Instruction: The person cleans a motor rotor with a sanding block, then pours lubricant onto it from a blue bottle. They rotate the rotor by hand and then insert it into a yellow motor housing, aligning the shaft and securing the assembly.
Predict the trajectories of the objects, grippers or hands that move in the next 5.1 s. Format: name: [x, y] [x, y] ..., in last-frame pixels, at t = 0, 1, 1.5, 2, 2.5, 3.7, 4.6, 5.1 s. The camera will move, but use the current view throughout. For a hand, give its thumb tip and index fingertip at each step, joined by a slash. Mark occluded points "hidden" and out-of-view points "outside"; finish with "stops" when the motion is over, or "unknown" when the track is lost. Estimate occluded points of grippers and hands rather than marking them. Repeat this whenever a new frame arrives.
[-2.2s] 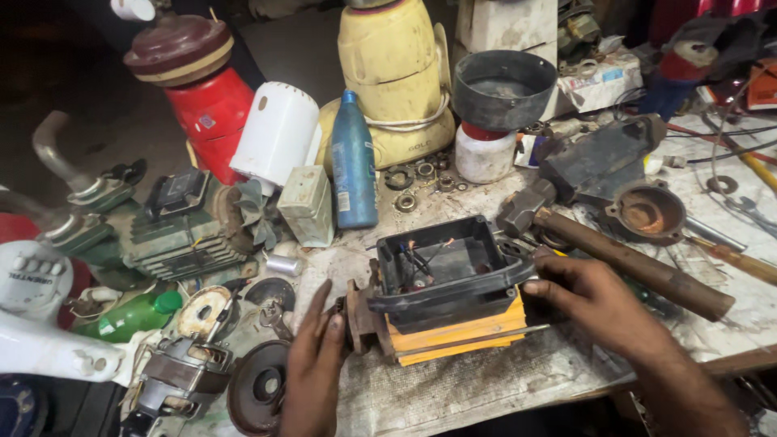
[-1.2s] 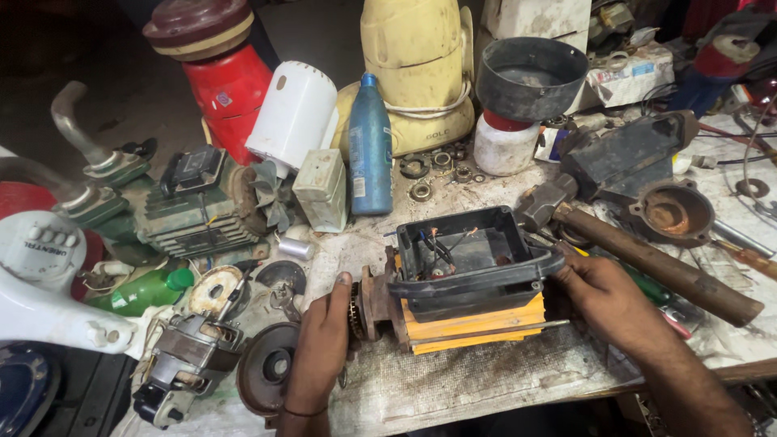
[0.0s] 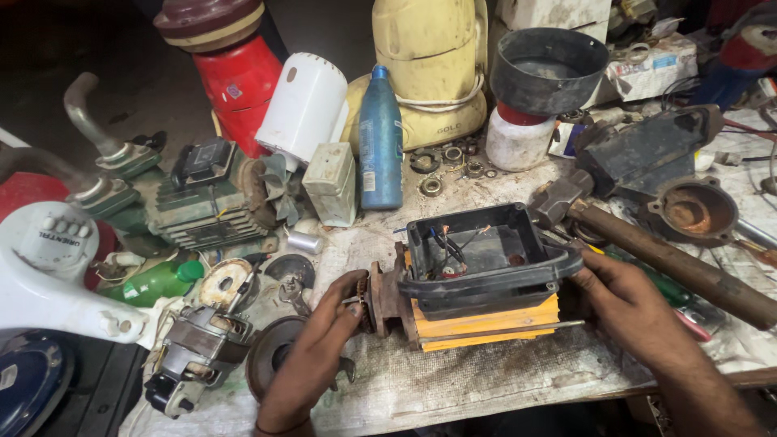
yellow motor with black terminal box: [478, 286] [480, 286] [479, 286] [481, 283] [480, 283] [460, 228] [478, 284] [474, 284]
left hand: [355, 307]/[359, 278] [351, 287]/[363, 287] [352, 276]/[366, 295] [364, 291]/[372, 270] [363, 304]/[364, 271] [352, 237]/[369, 235] [357, 299]/[361, 262] [360, 301]/[359, 266]
right hand: [569, 266]/[556, 259] [569, 272]/[558, 262] [581, 336]/[575, 271] [568, 317]/[564, 279] [566, 318]/[571, 275] [550, 209]/[535, 219] [574, 314]/[565, 249] [576, 328]/[568, 254]

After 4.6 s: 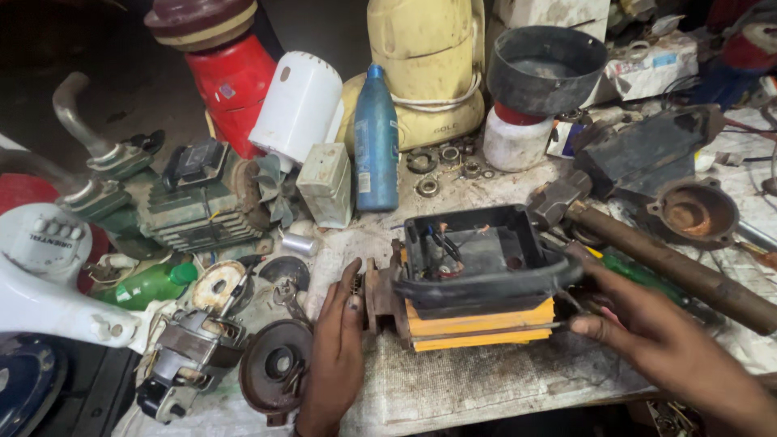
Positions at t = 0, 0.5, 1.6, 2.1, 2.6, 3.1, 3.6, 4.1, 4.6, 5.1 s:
left hand: [350, 303]/[354, 265] [353, 305]/[353, 269] [351, 314]/[350, 277] [351, 310]/[352, 277] [352, 294]/[355, 274] [354, 307]/[355, 271] [352, 304]/[355, 270] [339, 280]/[354, 278] [353, 288]/[358, 271] [345, 304]/[354, 274]
right hand: [571, 319]/[562, 252] [573, 332]/[565, 256] [570, 331]/[569, 258] [561, 330]/[571, 256] [561, 332]/[566, 256] [613, 414]/[574, 298] [558, 335]/[567, 267] [563, 336]/[564, 260] [561, 321]/[564, 253] [583, 292]/[572, 255]

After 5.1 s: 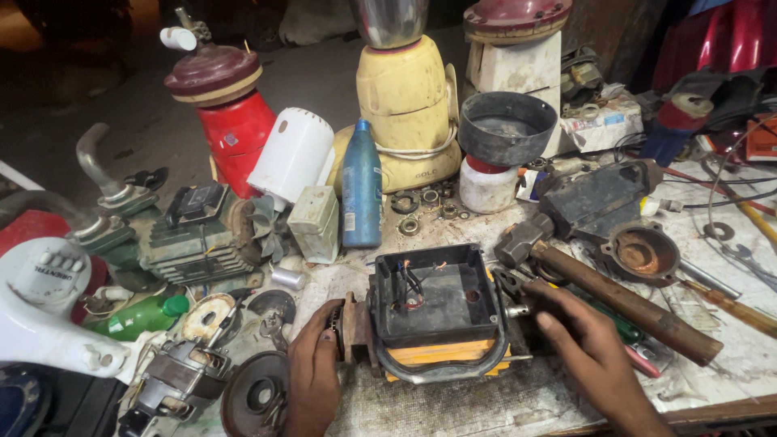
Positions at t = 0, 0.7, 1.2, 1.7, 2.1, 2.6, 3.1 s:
right hand: [541, 324]/[533, 290] [537, 320]/[526, 301] [537, 321]/[526, 301] [531, 351]/[527, 297] [520, 371]/[521, 301] [524, 351]/[526, 306] [527, 355]/[532, 308]

